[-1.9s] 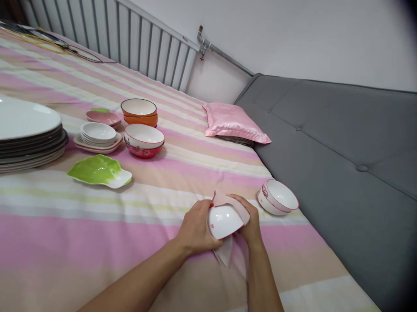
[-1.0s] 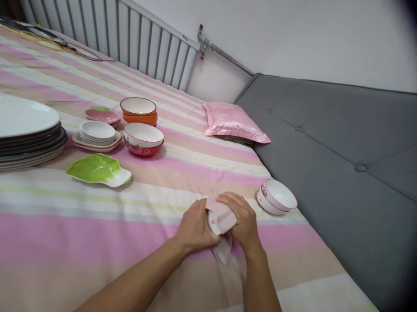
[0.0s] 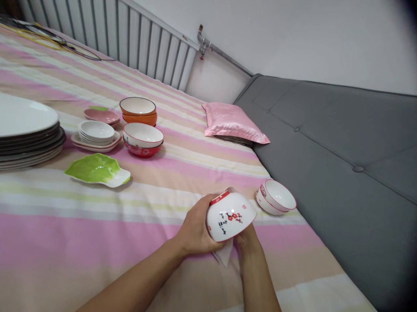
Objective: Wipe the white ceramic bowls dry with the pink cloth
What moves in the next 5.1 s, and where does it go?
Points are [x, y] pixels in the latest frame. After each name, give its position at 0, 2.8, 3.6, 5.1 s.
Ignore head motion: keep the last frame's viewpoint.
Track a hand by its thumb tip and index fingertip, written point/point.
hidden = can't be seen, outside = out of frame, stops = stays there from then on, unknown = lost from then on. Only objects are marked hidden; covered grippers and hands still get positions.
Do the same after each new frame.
white ceramic bowl with red floral pattern: [230, 216] [144, 299] outside [87, 245]
pink cloth: [225, 252] [175, 298] outside hidden
left hand: [227, 238]/[224, 196] outside/[147, 286] outside/[113, 294] [49, 265]/[96, 221]
right hand: [232, 199]/[221, 202] [167, 287]/[167, 265] outside/[149, 294] unknown

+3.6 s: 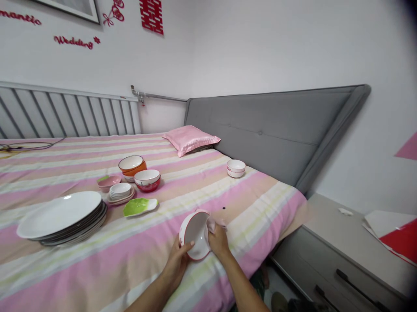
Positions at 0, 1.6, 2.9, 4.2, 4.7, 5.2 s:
white ceramic bowl with red floral pattern: [195, 234] [172, 218] [175, 231] hidden [181, 223] [179, 223]
pink cloth: [214, 225] hidden [196, 225] [175, 244] [178, 244] [187, 233]
left hand: [194, 241]/[191, 224] [168, 222]/[167, 214] [168, 220]/[170, 220] unknown

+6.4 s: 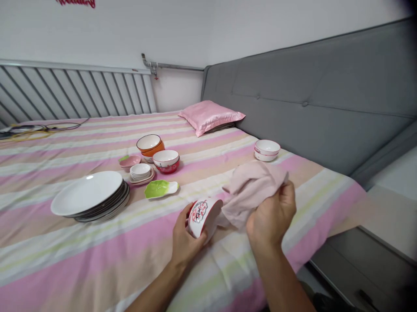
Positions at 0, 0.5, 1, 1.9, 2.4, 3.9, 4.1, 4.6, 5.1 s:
white ceramic bowl with red floral pattern: [204, 218] [197, 221] [204, 222] [206, 224] [207, 226] [193, 222] stops
pink cloth: [251, 191] [200, 209] [201, 216] [210, 211] [211, 217] [207, 208] [200, 205] [209, 217] [213, 219]
left hand: [204, 226]/[194, 204] [210, 229]/[207, 212] [209, 232]/[201, 218] unknown
right hand: [272, 179]/[266, 180] [185, 225]/[179, 213] [198, 202]/[196, 202] [192, 223]/[191, 203] [201, 199]/[200, 203] [211, 196]/[204, 189] [201, 199]/[196, 194] [173, 220]/[171, 205] [176, 206]/[176, 208]

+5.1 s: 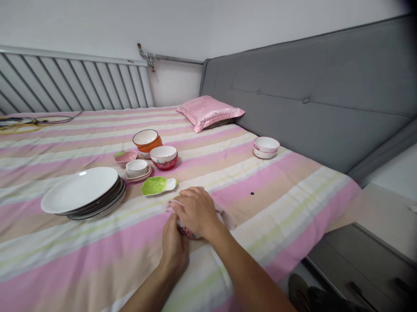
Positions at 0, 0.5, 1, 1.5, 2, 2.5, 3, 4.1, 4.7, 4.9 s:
white ceramic bowl with red floral pattern: [193, 223] [198, 217] [193, 220] [196, 213] [206, 204] [200, 213] [195, 214] [199, 212] [190, 212] [190, 212]
pink cloth: [212, 217] [217, 219] [202, 207] [202, 201] [211, 199] [211, 204] [205, 204] [216, 216] [211, 214] [212, 214]
left hand: [179, 209]/[183, 205] [185, 210]/[191, 208] [184, 209]/[185, 211] [185, 206]/[192, 203] [203, 215]/[207, 210] [192, 209]/[191, 210] [185, 212]/[188, 197] [186, 204]/[194, 199] [174, 203]/[185, 195] [174, 202]/[186, 196]
right hand: [174, 203]/[174, 205] [203, 187]/[192, 199] [181, 206]/[177, 198] [189, 203]/[184, 192] [208, 182]/[201, 179] [188, 207]/[182, 196] [183, 224]/[177, 205] [210, 192]/[201, 197] [205, 209]/[210, 195] [199, 217]/[212, 201]

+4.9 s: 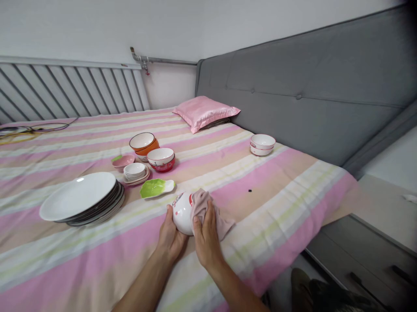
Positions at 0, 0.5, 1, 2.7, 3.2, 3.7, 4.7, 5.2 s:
white ceramic bowl with red floral pattern: [188, 213] [188, 213] [192, 210] [200, 218] [189, 216] [184, 229] hidden hidden
pink cloth: [209, 213] [208, 213] [211, 210] [219, 233] [208, 210] [193, 217] [199, 231] [203, 230]
left hand: [172, 204]/[184, 197] [173, 204]/[189, 199] [175, 205]/[191, 197] [184, 204]/[193, 201] [173, 203]/[186, 198] [167, 207]/[173, 217] unknown
right hand: [196, 218]/[209, 200] [187, 232]/[193, 209] [193, 231]/[202, 208] [211, 194]/[207, 198] [204, 211]/[211, 194] [186, 230]/[194, 207] [186, 259]/[195, 255] [198, 260]/[189, 260]

